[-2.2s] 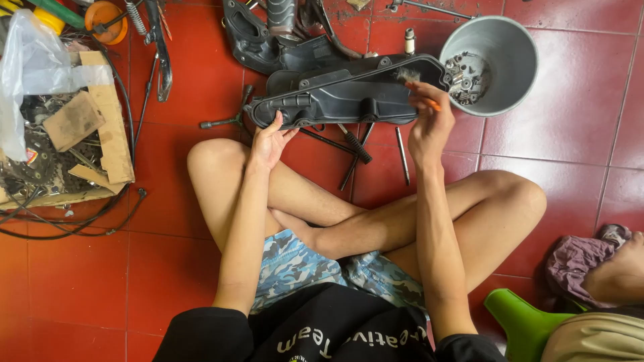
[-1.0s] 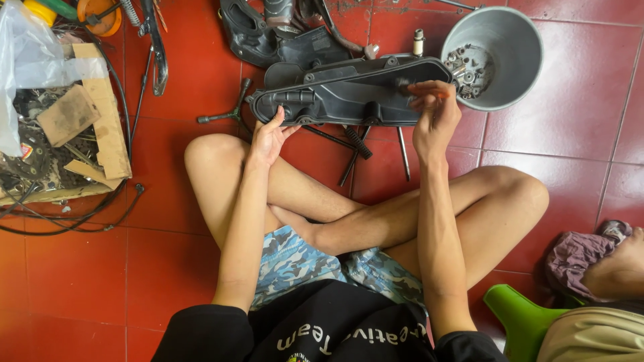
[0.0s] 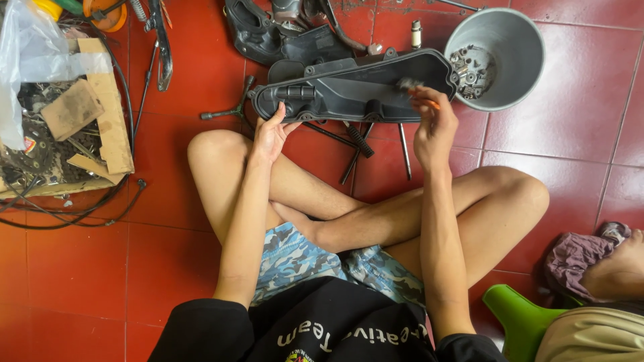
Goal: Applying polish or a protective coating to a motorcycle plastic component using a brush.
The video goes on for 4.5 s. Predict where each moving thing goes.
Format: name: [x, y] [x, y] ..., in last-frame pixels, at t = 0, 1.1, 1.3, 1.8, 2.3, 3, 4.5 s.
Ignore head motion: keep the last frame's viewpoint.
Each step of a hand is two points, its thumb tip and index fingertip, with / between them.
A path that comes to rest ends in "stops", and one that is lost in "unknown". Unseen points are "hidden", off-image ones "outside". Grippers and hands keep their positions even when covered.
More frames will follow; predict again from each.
black plastic air filter cover: [354, 89] [354, 94] [352, 102] [354, 94] [353, 90] [351, 90] [326, 94]
orange-handled paintbrush: [420, 96] [443, 98] [427, 109] [507, 102] [521, 104] [428, 96] [406, 106]
left hand: [283, 107]/[285, 101] [283, 107]/[285, 101] [284, 108]/[285, 101] [284, 106]/[284, 101] [280, 104]/[281, 97] [280, 100]/[280, 98] [254, 87]/[283, 89]
right hand: [427, 99]/[419, 95] [457, 90]/[443, 88] [438, 92]/[426, 99] [529, 89]/[523, 96] [549, 98]/[542, 100] [431, 90]/[426, 91] [423, 95]/[410, 98]

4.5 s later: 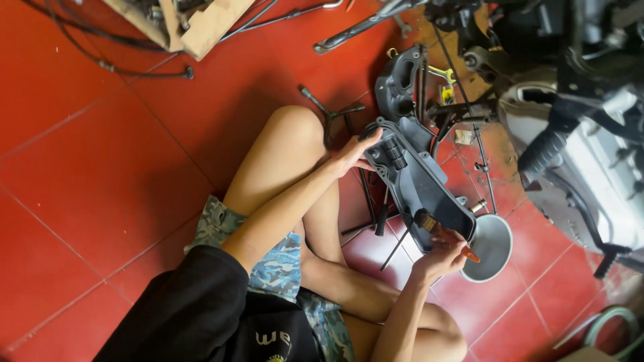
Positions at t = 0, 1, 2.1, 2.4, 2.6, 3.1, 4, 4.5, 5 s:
black plastic air filter cover: [418, 184] [415, 188] [415, 184] [414, 185] [416, 186] [410, 188] [401, 182] [394, 177] [394, 178]
orange-handled paintbrush: [446, 236] [394, 164] [425, 193] [422, 198] [433, 203] [478, 251] [478, 239] [480, 244] [489, 269]
left hand: [383, 130]/[383, 143] [378, 122]/[381, 144] [370, 119]/[378, 141] [361, 118]/[372, 138] [368, 119]/[369, 138] [376, 126]/[368, 135] [358, 122]/[354, 130] [351, 118]/[345, 125] [353, 117]/[348, 127]
right hand: [464, 242]/[453, 234] [399, 164]/[389, 160] [427, 198]/[422, 192] [425, 200]/[420, 196] [433, 205]/[429, 201] [477, 265]/[478, 256] [458, 251]/[467, 244] [464, 255]/[469, 252] [490, 275]/[493, 273]

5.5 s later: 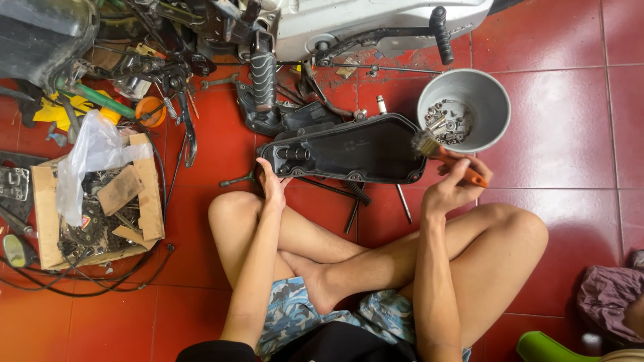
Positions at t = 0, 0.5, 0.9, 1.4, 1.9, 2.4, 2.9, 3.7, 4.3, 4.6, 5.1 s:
orange-handled paintbrush: [450, 159] [456, 158] [398, 152] [418, 158] [401, 154] [386, 158] [362, 163] [366, 157] [359, 162] [358, 162] [352, 162]
left hand: [257, 157]/[276, 160] [258, 157]/[276, 159] [259, 158]/[278, 161] [260, 157]/[279, 160] [262, 158]/[279, 163] [260, 156]/[279, 160] [267, 155]/[278, 163] [275, 154]/[282, 158] [273, 152]/[283, 158] stops
right hand: [468, 158]/[468, 156] [476, 163]/[478, 162] [404, 155]/[400, 149] [429, 156]/[425, 153] [408, 157]/[404, 152] [392, 157]/[388, 155] [363, 166]/[360, 164] [375, 163]/[372, 160] [361, 167]/[357, 166] [361, 169]/[358, 168] [352, 171]/[347, 171]

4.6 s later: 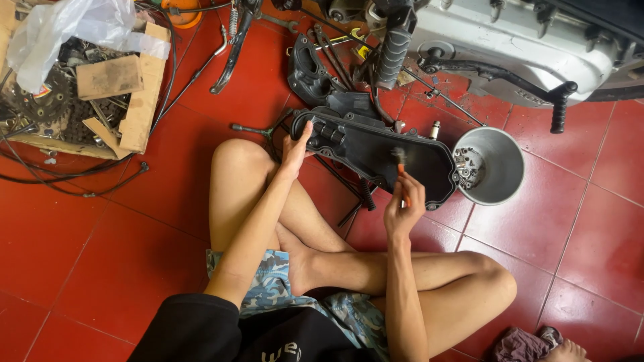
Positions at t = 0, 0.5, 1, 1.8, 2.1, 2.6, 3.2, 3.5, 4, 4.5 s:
orange-handled paintbrush: [401, 174] [397, 171] [392, 169] [337, 150] [329, 147] [300, 146] [342, 145] [355, 143] [373, 159] [388, 157]
left hand: [310, 120]/[311, 130] [309, 120]/[312, 131] [309, 121]/[313, 131] [307, 121]/[319, 139] [306, 121]/[319, 138] [287, 121]/[311, 130] [300, 127]/[319, 137] [293, 121]/[314, 131] stops
right hand: [401, 181]/[399, 179] [392, 180]/[389, 177] [393, 186]/[389, 181] [339, 152]/[332, 148] [332, 151]/[326, 145] [304, 149]/[298, 147] [349, 144]/[348, 141] [362, 144]/[361, 141] [384, 158]/[380, 153] [394, 159]/[390, 152]

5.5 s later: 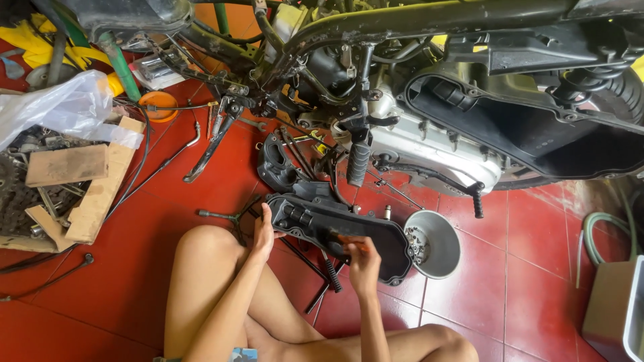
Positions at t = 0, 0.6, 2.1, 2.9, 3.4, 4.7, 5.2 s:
orange-handled paintbrush: [346, 241] [360, 236] [325, 236] [297, 215] [339, 241] [345, 259] [394, 275]
right hand: [351, 243]/[347, 240] [364, 240]/[358, 235] [330, 238]/[327, 232] [301, 217]/[297, 213] [343, 241]/[341, 235] [350, 265]/[351, 259] [398, 279]/[399, 273]

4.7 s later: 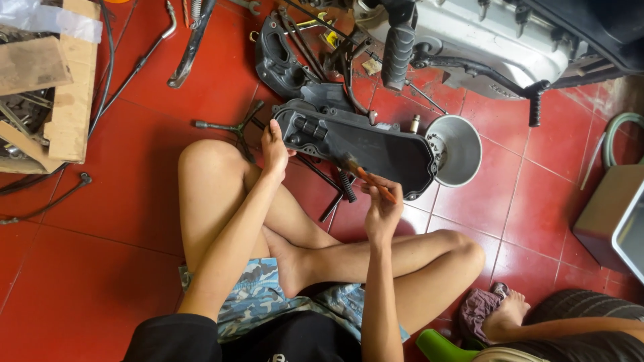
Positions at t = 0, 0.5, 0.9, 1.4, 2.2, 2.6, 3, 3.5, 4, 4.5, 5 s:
black plastic air filter cover: [355, 148] [355, 150] [355, 150] [355, 147] [354, 151] [354, 152] [355, 152] [356, 155] [360, 150] [357, 161] [361, 158]
orange-handled paintbrush: [368, 178] [418, 192] [417, 183] [428, 175] [428, 181] [413, 181] [414, 183] [412, 187] [433, 188] [434, 183] [428, 169]
left hand: [271, 118]/[283, 128] [274, 119]/[285, 128] [272, 122]/[283, 126] [272, 121]/[285, 125] [273, 120]/[285, 124] [272, 121]/[282, 125] [272, 122]/[281, 126] [277, 130]/[285, 133] [288, 141]/[285, 140] [288, 159]/[282, 152] [292, 149]/[289, 148]
right hand: [374, 185]/[374, 178] [422, 196]/[424, 190] [422, 194]/[420, 185] [422, 193]/[422, 182] [431, 193]/[437, 183] [420, 194]/[420, 185] [422, 197]/[423, 186] [416, 200]/[417, 191] [430, 201]/[435, 190] [432, 196]/[437, 184] [420, 184]/[427, 171]

